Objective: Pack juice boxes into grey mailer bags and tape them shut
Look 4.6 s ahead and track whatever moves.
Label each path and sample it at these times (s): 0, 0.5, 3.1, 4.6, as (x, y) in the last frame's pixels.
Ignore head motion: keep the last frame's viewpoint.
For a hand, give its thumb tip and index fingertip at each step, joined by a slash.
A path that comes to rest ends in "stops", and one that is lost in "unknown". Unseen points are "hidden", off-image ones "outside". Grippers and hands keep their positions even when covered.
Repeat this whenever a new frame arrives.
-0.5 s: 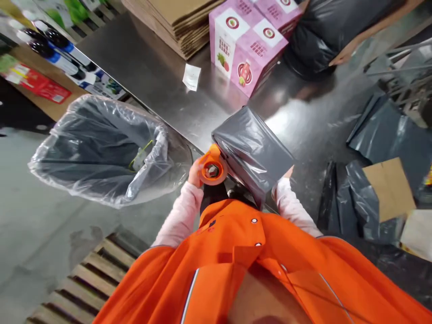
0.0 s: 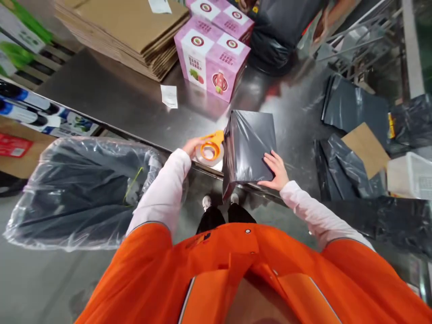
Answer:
box wrapped in grey mailer bag: (251, 148) (230, 132) (245, 146) (246, 144)
orange tape dispenser: (210, 149) (187, 153) (183, 111) (196, 173)
left hand: (207, 142)/(213, 139) (185, 146)/(187, 144) (169, 101)/(182, 99) (191, 173)/(192, 165)
right hand: (257, 182)/(259, 157) (202, 169)/(209, 145) (254, 98)/(251, 97) (277, 166)/(271, 138)

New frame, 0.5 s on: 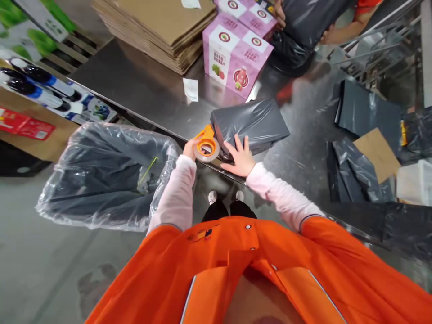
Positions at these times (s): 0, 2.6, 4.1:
box wrapped in grey mailer bag: (250, 129) (263, 143) (264, 140)
orange tape dispenser: (207, 146) (212, 105) (215, 165)
left hand: (206, 139)/(207, 137) (202, 95)/(211, 94) (212, 164)/(210, 158)
right hand: (221, 162)/(229, 139) (275, 98)/(271, 97) (291, 164)/(287, 137)

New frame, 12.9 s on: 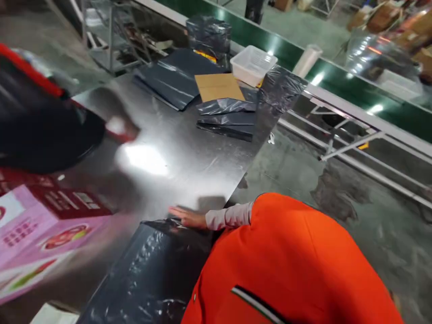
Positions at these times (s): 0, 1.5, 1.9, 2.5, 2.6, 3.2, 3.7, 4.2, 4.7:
box wrapped in grey mailer bag: hidden hidden hidden (276, 104) (277, 104) (273, 107) (269, 109) stops
orange tape dispenser: hidden hidden hidden hidden hidden (123, 309) (123, 309) outside outside
pink juice box: (44, 229) (44, 229) (44, 229) (44, 229) (44, 229) (44, 229) (44, 229) (44, 229) (56, 223)

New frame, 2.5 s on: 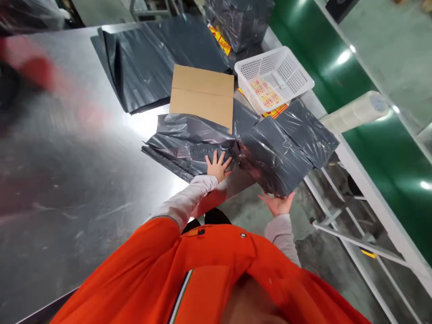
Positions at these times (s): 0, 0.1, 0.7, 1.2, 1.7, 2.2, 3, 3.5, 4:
box wrapped in grey mailer bag: (273, 160) (274, 160) (264, 163) (254, 166) stops
pink juice box: outside outside outside outside outside outside (9, 253) outside outside
left hand: (229, 172)/(229, 158) (224, 168)/(227, 160) (204, 168)/(208, 159) (98, 224)/(86, 213) outside outside outside outside outside

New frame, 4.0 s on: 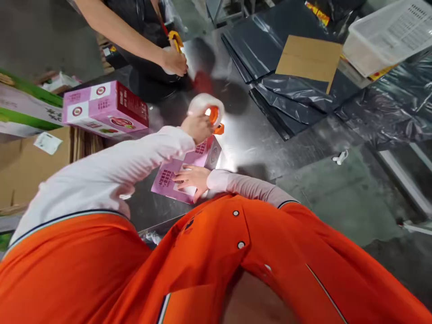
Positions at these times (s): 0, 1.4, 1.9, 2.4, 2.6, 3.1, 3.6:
orange tape dispenser: (207, 114) (97, 203) (146, 162) (189, 126) (233, 115) (222, 78) (211, 140)
pink juice box: (186, 168) (181, 166) (187, 165) (240, 132) (268, 131) (269, 127) (266, 124)
left hand: (208, 128)/(211, 131) (120, 199)/(115, 191) unknown
right hand: (194, 195)/(177, 188) (142, 185)/(146, 177) (139, 178)/(139, 179) (257, 107)/(258, 104) (302, 102)/(293, 110) (312, 122)/(298, 123) (304, 113)/(304, 115)

